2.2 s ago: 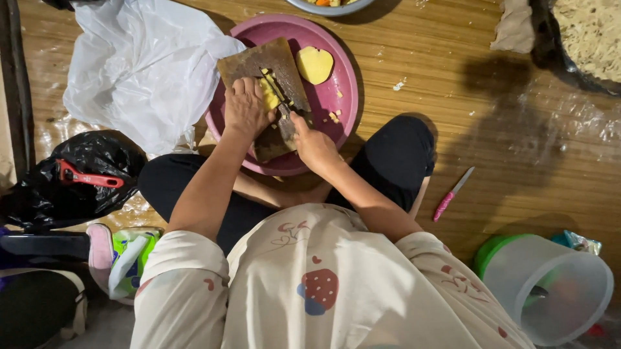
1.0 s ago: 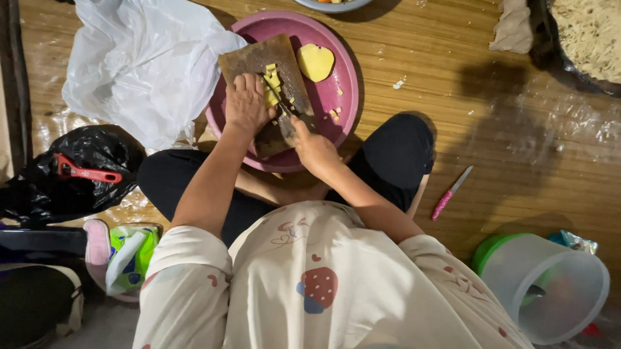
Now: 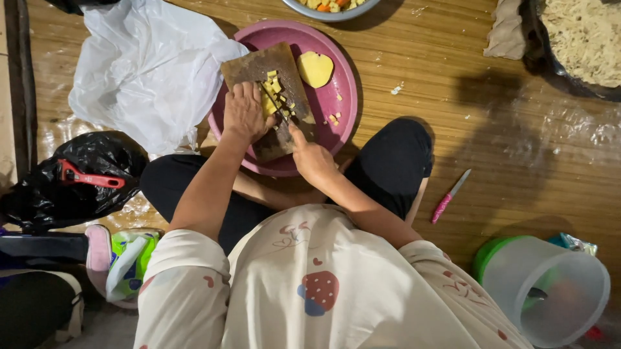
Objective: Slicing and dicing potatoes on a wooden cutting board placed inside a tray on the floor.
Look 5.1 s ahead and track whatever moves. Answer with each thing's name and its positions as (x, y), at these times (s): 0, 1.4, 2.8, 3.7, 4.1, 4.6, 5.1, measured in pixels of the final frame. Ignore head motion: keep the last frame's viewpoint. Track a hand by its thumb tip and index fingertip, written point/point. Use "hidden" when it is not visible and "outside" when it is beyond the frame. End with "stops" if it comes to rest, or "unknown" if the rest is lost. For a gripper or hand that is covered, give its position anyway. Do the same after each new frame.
black-handled kitchen knife: (286, 120) (279, 118) (278, 124) (276, 121) (276, 118) (291, 137) (277, 123)
right hand: (296, 151)/(291, 130) (287, 142)/(283, 125) (290, 152)/(286, 135) (285, 146)/(280, 128) (286, 146)/(280, 126) (304, 167)/(298, 150) (286, 152)/(281, 134)

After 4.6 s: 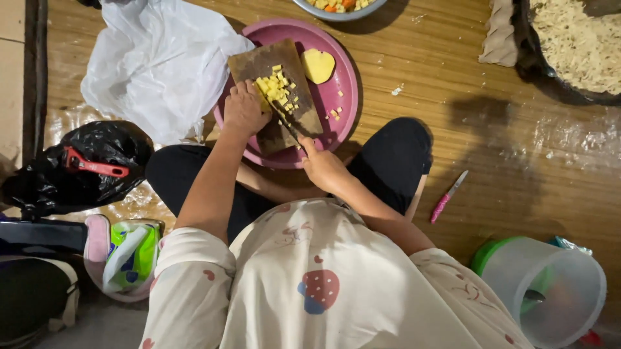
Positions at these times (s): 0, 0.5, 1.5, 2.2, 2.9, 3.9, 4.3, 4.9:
black-handled kitchen knife: (293, 131) (280, 115) (284, 120) (274, 117) (280, 124) (285, 132) (278, 125) (277, 126)
left hand: (269, 115)/(245, 81) (268, 115)/(245, 82) (264, 117)/(243, 80) (258, 110)/(244, 83) (263, 114)/(242, 84) (251, 107)/(242, 86) (248, 108)/(245, 95) (244, 104)/(242, 100)
right hand: (305, 161)/(300, 144) (288, 145)/(283, 127) (292, 150)/(289, 130) (282, 144)/(278, 124) (291, 154)/(288, 135) (299, 160)/(293, 143) (289, 150)/(284, 134) (291, 154)/(284, 137)

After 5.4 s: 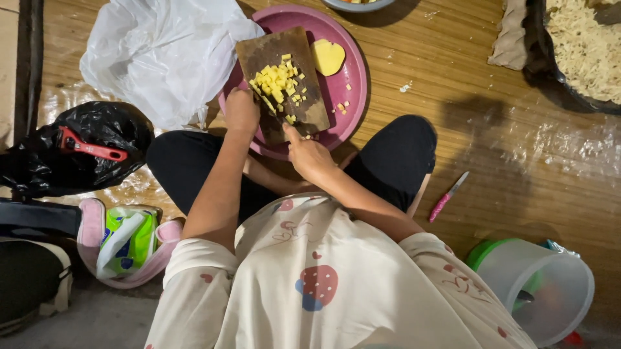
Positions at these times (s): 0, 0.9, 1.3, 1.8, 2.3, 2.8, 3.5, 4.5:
black-handled kitchen knife: (280, 120) (323, 129) (323, 130) (332, 123) (373, 43) (360, 0) outside (364, 63)
wooden cutting board: (282, 85) (282, 85) (282, 85) (282, 88) outside outside (275, 6) (277, 80)
potato strips cut into cubes: (276, 81) (280, 81) (277, 80) (276, 84) outside outside outside outside
left hand: (254, 102)/(249, 99) (298, 123)/(313, 112) (267, 112)/(287, 92) (258, 106)/(257, 104) outside outside (241, 23)/(239, 17) (318, 45)/(317, 26)
right hand: (292, 147)/(287, 129) (338, 148)/(332, 123) (348, 163)/(349, 135) (347, 163)/(353, 138) (377, 61)/(378, 46) (370, 1)/(363, 5) (397, 7)/(390, 10) (362, 87)/(362, 84)

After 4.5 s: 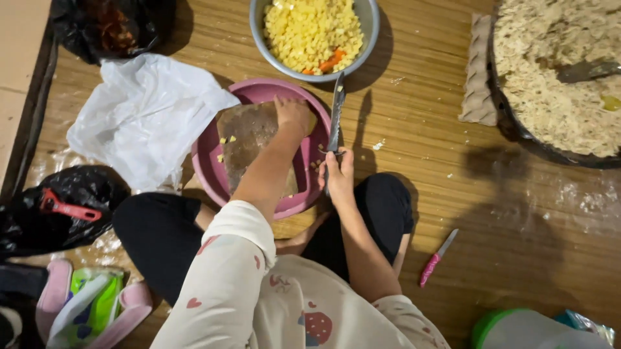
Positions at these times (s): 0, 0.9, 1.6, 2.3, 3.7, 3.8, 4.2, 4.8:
black-handled kitchen knife: (334, 134) (286, 184) (298, 169) (315, 167) (291, 161) (291, 162) (287, 150) (290, 167)
peeled potato chunk: (308, 121) (242, 125) (267, 137) (270, 137) (271, 136) stops
left hand: (300, 117)/(300, 102) (243, 137)/(236, 119) (265, 158)/(250, 118) (274, 153)/(266, 125) (273, 154)/(263, 119) stops
right hand: (333, 153)/(333, 150) (284, 206)/(288, 189) (294, 190)/(301, 179) (313, 189)/(317, 173) (297, 189)/(298, 170) (295, 189)/(295, 169) (291, 179)/(290, 157) (293, 195)/(293, 178)

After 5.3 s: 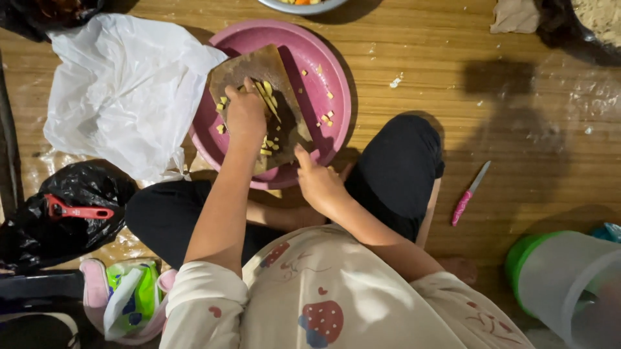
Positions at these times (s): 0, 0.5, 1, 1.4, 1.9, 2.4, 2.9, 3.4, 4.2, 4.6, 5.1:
black-handled kitchen knife: (290, 139) (279, 130) (293, 144) (274, 130) (281, 140) (269, 137) (274, 147) (261, 139) (255, 143) (268, 151) (255, 143)
left hand: (258, 119)/(241, 81) (261, 119)/(239, 84) (244, 110)/(237, 78) (247, 119)/(237, 90) (250, 122)/(234, 86) (243, 118)/(235, 94) (242, 114)/(229, 89) (240, 119)/(230, 92) (243, 117)/(233, 93) (243, 116)/(234, 91) (237, 118)/(232, 103)
right hand: (302, 173)/(297, 154) (290, 159)/(286, 139) (312, 183)/(306, 165) (286, 159)/(281, 141) (295, 173)/(290, 154) (281, 167)/(277, 148) (289, 182)/(285, 165) (272, 165)/(266, 148) (270, 169)/(265, 150) (286, 183)/(282, 170) (267, 167)/(263, 150)

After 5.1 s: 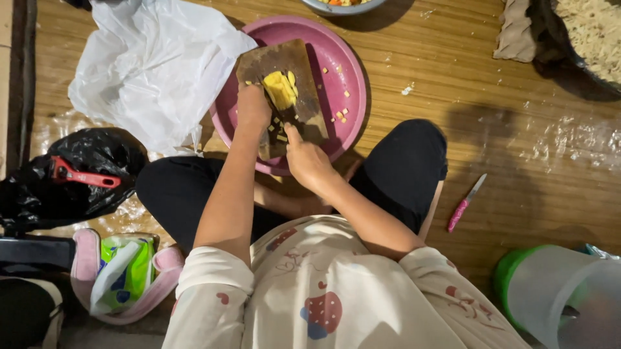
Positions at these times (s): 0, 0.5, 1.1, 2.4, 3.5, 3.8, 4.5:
black-handled kitchen knife: (282, 121) (299, 134) (303, 123) (330, 110) (329, 111) (339, 85) (350, 60)
peeled potato chunk: (279, 90) (278, 86) (284, 86) (274, 77) (274, 87) stops
left hand: (259, 102)/(256, 88) (258, 100)/(253, 80) (284, 99)/(290, 92) (291, 84)/(248, 69) (283, 103)/(251, 67) (282, 101)/(255, 81) (282, 99)/(257, 78)
right hand: (292, 146)/(288, 130) (309, 164)/(307, 147) (309, 153)/(311, 129) (333, 124)/(331, 111) (332, 135)/(336, 121) (354, 101)/(354, 90) (354, 69)/(348, 61)

